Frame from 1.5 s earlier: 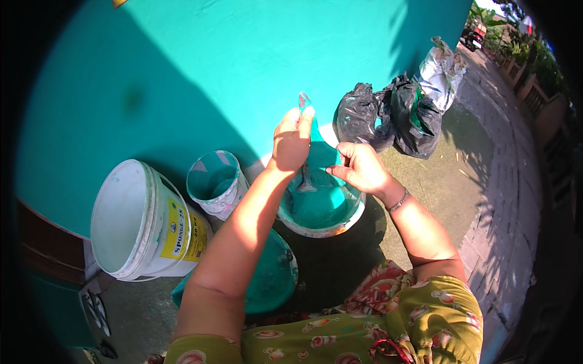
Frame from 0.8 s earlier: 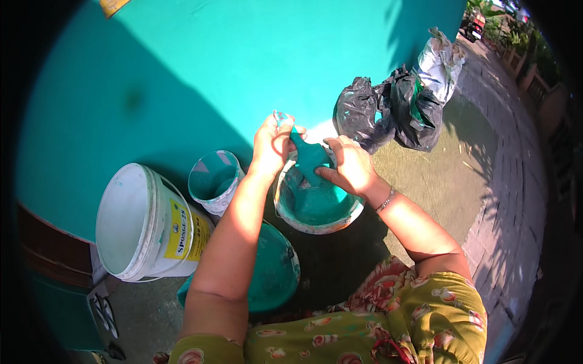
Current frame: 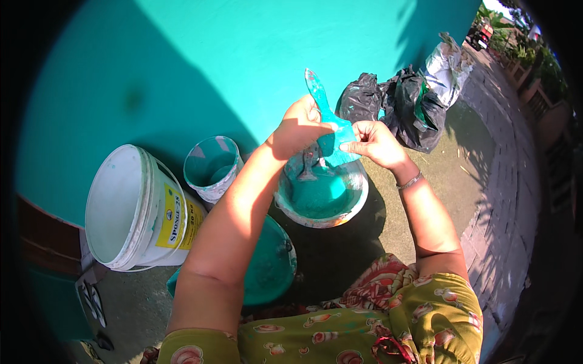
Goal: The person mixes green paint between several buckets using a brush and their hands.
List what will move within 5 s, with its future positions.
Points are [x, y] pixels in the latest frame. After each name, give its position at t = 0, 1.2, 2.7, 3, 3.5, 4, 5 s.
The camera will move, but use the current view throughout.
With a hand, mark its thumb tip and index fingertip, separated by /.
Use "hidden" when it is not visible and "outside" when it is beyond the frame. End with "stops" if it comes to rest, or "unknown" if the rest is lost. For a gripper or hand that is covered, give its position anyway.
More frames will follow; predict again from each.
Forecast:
teal paint-covered paintbrush: [330, 126] [309, 148] [331, 145] [306, 144] [293, 164] [293, 173] [298, 167]
paintbrush with worn pinkish handle: [307, 170] hidden hidden [321, 150] [308, 160] [338, 146] [319, 164]
left hand: [332, 127]/[330, 113] [312, 164]/[313, 163] [338, 149]/[337, 158] [313, 141]/[312, 148] [298, 180]/[294, 178] [290, 168]/[292, 171] [294, 166]/[300, 163]
right hand: [344, 150]/[348, 145] [311, 142]/[313, 140] [328, 135]/[338, 143] [334, 128]/[334, 144] [309, 177]/[316, 168] [333, 156]/[337, 151] [309, 179]/[315, 172]

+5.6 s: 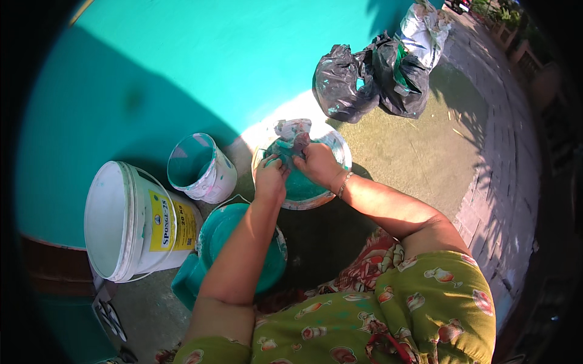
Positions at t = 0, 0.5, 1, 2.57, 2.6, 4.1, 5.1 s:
teal paint-covered paintbrush: [281, 151] [273, 154] [273, 151] [273, 143] [268, 142] [278, 135] [264, 145]
paintbrush with worn pinkish handle: [300, 146] [302, 126] [319, 135] [324, 121] [323, 119] [302, 146] [293, 162]
left hand: [280, 157]/[278, 151] [259, 156]/[261, 156] [248, 151]/[254, 149] [243, 157]/[249, 147] [238, 155]/[245, 144] [267, 158]/[271, 135] [240, 143]/[245, 140]
right hand: [294, 160]/[300, 155] [302, 141]/[303, 137] [315, 145]/[321, 141] [316, 133]/[316, 125] [319, 131]/[318, 123] [307, 156]/[297, 135] [309, 170]/[309, 169]

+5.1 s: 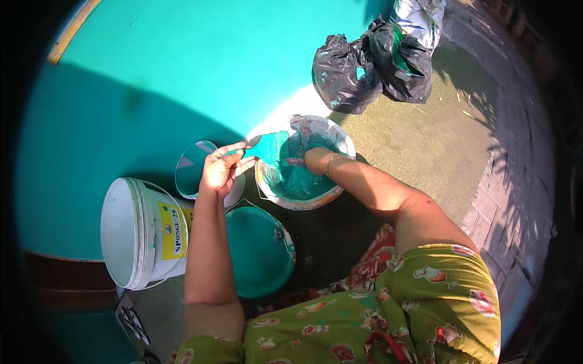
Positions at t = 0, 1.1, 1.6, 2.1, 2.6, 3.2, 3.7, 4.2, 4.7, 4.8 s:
teal paint-covered paintbrush: [262, 148] [281, 156] [281, 140] [272, 140] [263, 142] [259, 148] [249, 149] [249, 148] [247, 148] [239, 148]
paintbrush with worn pinkish handle: [297, 161] [326, 121] [313, 122] [304, 120] [289, 141] [311, 132] [300, 126] [288, 144] [310, 135] [317, 127]
left hand: [238, 150]/[243, 145] [261, 159]/[265, 153] [261, 138]/[252, 130] [262, 126]/[259, 113] [250, 133]/[247, 118] [229, 140]/[233, 128] [218, 143]/[221, 135] [221, 144]/[225, 136] [214, 144]/[215, 138] [202, 150]/[201, 145]
right hand: [314, 168]/[314, 166] [321, 134]/[326, 130] [302, 138]/[303, 133] [288, 130]/[286, 120] [284, 148]/[281, 134] [307, 143]/[301, 136] [293, 141]/[288, 127] [284, 150]/[279, 139] [308, 145]/[309, 136] [307, 137]/[306, 130]

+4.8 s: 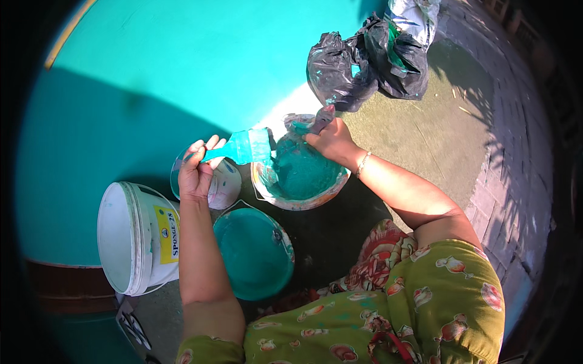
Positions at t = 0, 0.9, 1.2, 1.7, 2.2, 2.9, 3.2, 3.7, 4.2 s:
teal paint-covered paintbrush: [237, 148] [238, 141] [261, 139] [282, 146] [281, 151] [282, 121] [293, 142] [288, 160] [284, 157]
paintbrush with worn pinkish handle: [315, 126] [303, 188] stops
left hand: [199, 151]/[199, 146] [193, 141]/[196, 135] [237, 130]/[241, 126] [291, 153]/[285, 140] [273, 158]/[265, 152] [252, 154]/[250, 151] [255, 149]/[255, 147] [262, 172]/[247, 170] [270, 182]/[270, 181]
right hand: [306, 136]/[304, 129] [277, 129]/[261, 126] [285, 147]/[284, 134] [291, 167]/[286, 152] [293, 157]/[293, 155] [280, 127]/[283, 119] [303, 142]/[301, 135] [293, 157]/[294, 152] [289, 157]/[292, 150]

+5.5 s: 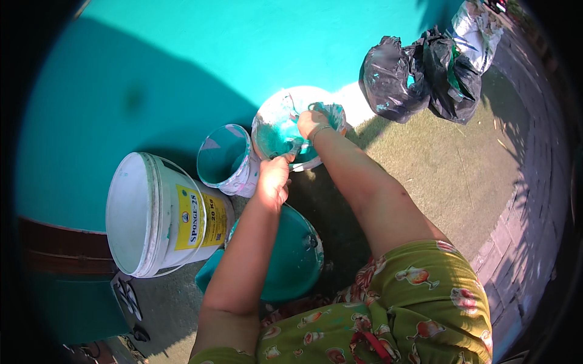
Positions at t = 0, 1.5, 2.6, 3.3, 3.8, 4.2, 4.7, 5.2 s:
teal paint-covered paintbrush: [297, 127] [345, 64] [305, 141] [344, 63] [340, 77] [339, 101] [339, 93] [342, 114]
left hand: [294, 154]/[284, 156] [313, 189]/[292, 158] [288, 116]/[298, 121] [327, 191]/[307, 155] [320, 198]/[304, 155] [317, 202]/[302, 156] [316, 202]/[302, 157] [314, 197]/[301, 154]
right hand: [303, 131]/[305, 127] [353, 54]/[353, 59] [319, 162]/[305, 146] [357, 92]/[367, 90] [369, 102]/[370, 98] [367, 115]/[367, 112] [361, 96]/[363, 108] [356, 109]/[363, 122]

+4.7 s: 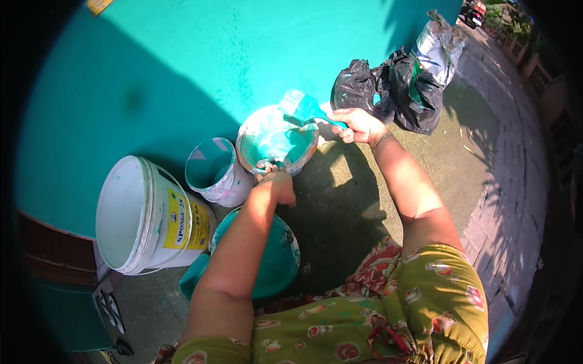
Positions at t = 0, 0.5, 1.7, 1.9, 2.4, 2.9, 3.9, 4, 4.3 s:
teal paint-covered paintbrush: [311, 110] [314, 129] [328, 128] [325, 130] [290, 138] [299, 140] [298, 149] [299, 147] [320, 135]
left hand: [292, 207]/[279, 168] [290, 202]/[279, 165] [291, 204]/[280, 165] [292, 203]/[281, 166] [284, 122]/[283, 120] [286, 115]/[293, 118] [277, 113]/[284, 121] [276, 112]/[286, 119] [264, 96]/[243, 103]
right hand: [329, 112]/[331, 122] [326, 124]/[332, 135] [353, 141]/[351, 137] [351, 143]/[350, 141] [302, 159]/[310, 151] [314, 168]/[320, 157] [310, 167]/[314, 165] [308, 163]/[313, 160] [332, 146]/[339, 142]

